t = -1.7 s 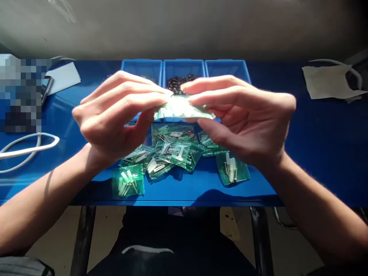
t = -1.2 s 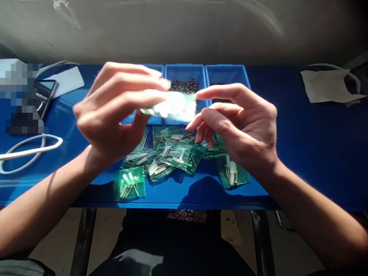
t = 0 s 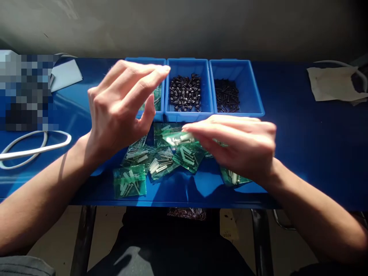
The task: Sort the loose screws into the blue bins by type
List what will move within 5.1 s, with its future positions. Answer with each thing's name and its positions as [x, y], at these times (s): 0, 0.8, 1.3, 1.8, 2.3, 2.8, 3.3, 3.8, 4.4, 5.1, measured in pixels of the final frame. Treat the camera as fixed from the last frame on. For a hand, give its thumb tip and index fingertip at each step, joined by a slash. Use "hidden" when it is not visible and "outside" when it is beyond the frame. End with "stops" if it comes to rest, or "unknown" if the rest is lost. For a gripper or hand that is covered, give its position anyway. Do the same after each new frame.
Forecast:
green bag of screws and anchors: [178, 138] [193, 117] [136, 71] hidden hidden hidden hidden hidden hidden hidden
green bag of screws and anchors: [189, 156] [189, 156] [189, 156] [189, 151] [188, 147] [196, 128] [193, 121] [143, 66] [147, 80] hidden
green bag of screws and anchors: [162, 165] [162, 165] [162, 165] [162, 165] [162, 165] [162, 165] [162, 165] [162, 165] [159, 163] [188, 109]
left hand: [153, 101]/[176, 70] [169, 123]/[205, 112] [132, 81]/[125, 42] [146, 96]/[152, 82] [156, 91]/[156, 80] [160, 110]/[185, 86] [160, 119]/[199, 105] [136, 70]/[130, 39] [161, 94]/[157, 98] [165, 115]/[183, 113]
right hand: [191, 140]/[180, 137] [197, 133]/[203, 125] [180, 160]/[177, 153] [190, 158]/[172, 153] [189, 152]/[172, 147] [208, 117]/[202, 114] [202, 119]/[201, 118] [222, 104]/[216, 106] [175, 171]/[157, 169] [201, 124]/[190, 106]

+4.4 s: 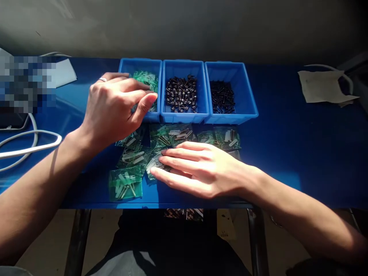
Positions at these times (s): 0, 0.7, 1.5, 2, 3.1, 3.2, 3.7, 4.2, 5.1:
green bag of screws and anchors: [156, 164] [184, 110] [182, 119] [189, 125] hidden hidden hidden hidden hidden
green bag of screws and anchors: [182, 134] [182, 134] [182, 134] [182, 134] [182, 135] [182, 127] [189, 118] [191, 118] [143, 89]
left hand: [158, 95]/[154, 99] [162, 117]/[180, 114] [180, 125]/[196, 69] [189, 137]/[200, 116] [154, 108]/[151, 89] [155, 107]/[148, 90] [170, 116]/[182, 112] [192, 157]/[208, 94] [130, 89]/[129, 81]
right hand: [172, 173]/[154, 170] [197, 125]/[186, 108] [197, 126]/[185, 110] [189, 130]/[196, 133] [188, 145]/[175, 141] [196, 136]/[178, 136] [198, 127]/[191, 129] [207, 119]/[205, 75] [160, 182]/[133, 174]

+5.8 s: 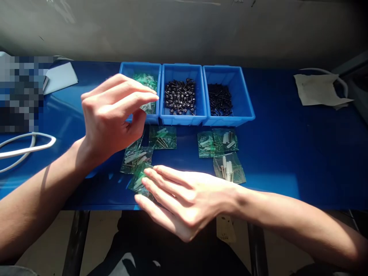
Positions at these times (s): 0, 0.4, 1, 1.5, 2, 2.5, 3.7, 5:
green bag of screws and anchors: [140, 179] [182, 116] [180, 122] [183, 119] [156, 86] hidden hidden hidden
green bag of screws and anchors: [163, 138] [163, 138] [163, 138] [163, 138] [163, 138] [167, 140] [143, 66] [141, 84]
green bag of screws and anchors: [136, 159] [136, 159] [136, 159] [136, 159] [136, 159] [136, 159] [136, 159] [151, 160]
left hand: [139, 105]/[161, 101] [161, 124]/[181, 111] [163, 119]/[183, 109] [168, 118]/[186, 71] [145, 79]/[143, 81] [150, 103]/[160, 84] [146, 107]/[141, 56] [145, 95]/[152, 66]
right hand: [150, 202]/[139, 196] [187, 138]/[184, 101] [198, 120]/[190, 102] [201, 124]/[192, 96] [194, 123]/[181, 101] [179, 153]/[160, 149] [196, 126]/[186, 114] [160, 182]/[149, 174]

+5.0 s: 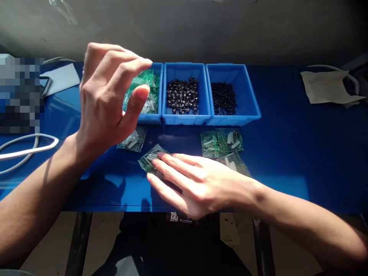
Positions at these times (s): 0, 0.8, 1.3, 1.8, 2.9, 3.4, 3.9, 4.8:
green bag of screws and anchors: [154, 160] [187, 121] [180, 117] [142, 84] hidden hidden hidden hidden
green bag of screws and anchors: [133, 139] [133, 139] [133, 139] [133, 139] [162, 146] [180, 113] [187, 113] [196, 107]
left hand: [148, 94]/[155, 64] [165, 114]/[195, 103] [155, 114]/[192, 98] [125, 88]/[146, 86] [146, 102]/[152, 97] [138, 103]/[155, 85] [166, 123]/[197, 101] unknown
right hand: [163, 183]/[151, 175] [197, 135]/[185, 127] [201, 121]/[190, 105] [151, 197]/[131, 173] [177, 147]/[169, 149] [202, 128]/[190, 108] [196, 124]/[208, 89] [201, 121]/[210, 103]

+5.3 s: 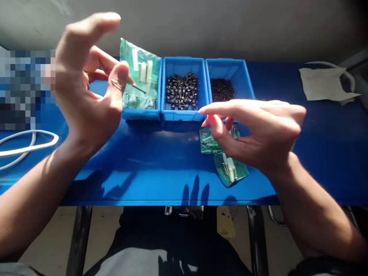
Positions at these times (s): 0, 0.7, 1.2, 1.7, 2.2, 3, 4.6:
green bag of screws and anchors: [209, 141] [195, 125] [194, 120] [178, 96] [173, 93] [142, 72] hidden
left hand: [163, 119]/[167, 94] [149, 96]/[150, 100] [177, 131]/[172, 108] [166, 105]/[171, 65] [158, 91]/[155, 93] [147, 89]/[148, 81] [122, 66]/[121, 47]
right hand: [209, 122]/[196, 121] [200, 133]/[187, 123] [196, 127]/[195, 122] [203, 129]/[201, 88] [210, 114]/[203, 100] unknown

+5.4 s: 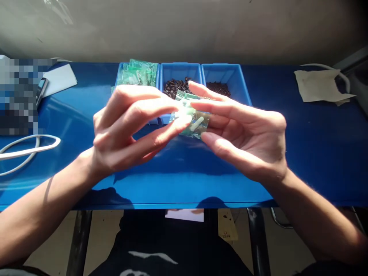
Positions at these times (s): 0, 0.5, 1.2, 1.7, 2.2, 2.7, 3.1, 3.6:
green bag of screws and anchors: [193, 117] [193, 121] [181, 119] [168, 99] [140, 85] stops
left hand: [168, 130]/[182, 117] [172, 130]/[190, 128] [166, 115]/[181, 98] [144, 98]/[144, 103] [142, 103]/[151, 84] [149, 102]/[148, 69] [152, 107]/[153, 76] [166, 121]/[173, 112]
right hand: [202, 141]/[193, 104] [193, 129]/[197, 104] [195, 129]/[189, 124] [204, 122]/[196, 114] [199, 130]/[185, 133] [196, 129]/[185, 133] [191, 136]/[179, 140] [198, 119]/[196, 119]

